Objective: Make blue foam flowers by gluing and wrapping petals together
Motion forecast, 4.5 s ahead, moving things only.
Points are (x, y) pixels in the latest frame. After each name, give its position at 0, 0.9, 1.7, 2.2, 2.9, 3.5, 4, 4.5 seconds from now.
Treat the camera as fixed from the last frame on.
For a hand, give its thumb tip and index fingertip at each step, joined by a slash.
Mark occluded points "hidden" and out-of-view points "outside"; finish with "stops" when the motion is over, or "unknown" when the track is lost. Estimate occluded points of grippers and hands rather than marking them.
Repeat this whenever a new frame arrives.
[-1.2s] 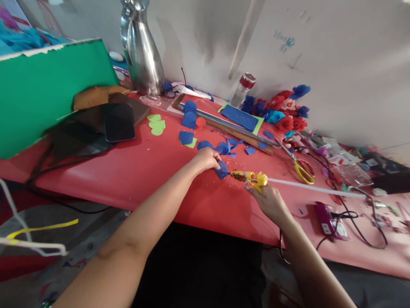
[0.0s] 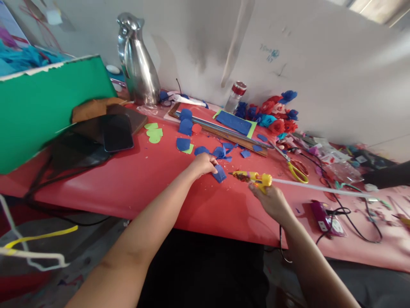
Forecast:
yellow hot glue gun: (259, 180) (267, 167) stops
blue foam petal: (219, 174) (223, 169) (238, 145) (238, 145) stops
partly made blue foam flower: (220, 152) (220, 153) (211, 141) (213, 144) (216, 145) (219, 146) stops
left hand: (217, 174)/(218, 169) (221, 165)/(220, 160) (221, 147)/(217, 151) (226, 151)/(222, 156) (229, 152)/(225, 154) stops
right hand: (248, 185)/(251, 194) (225, 162)/(222, 164) (244, 144)/(239, 146) (244, 143)/(235, 146) (242, 143)/(233, 145) (244, 142)/(233, 147) (245, 142)/(232, 150) (241, 145)/(235, 158)

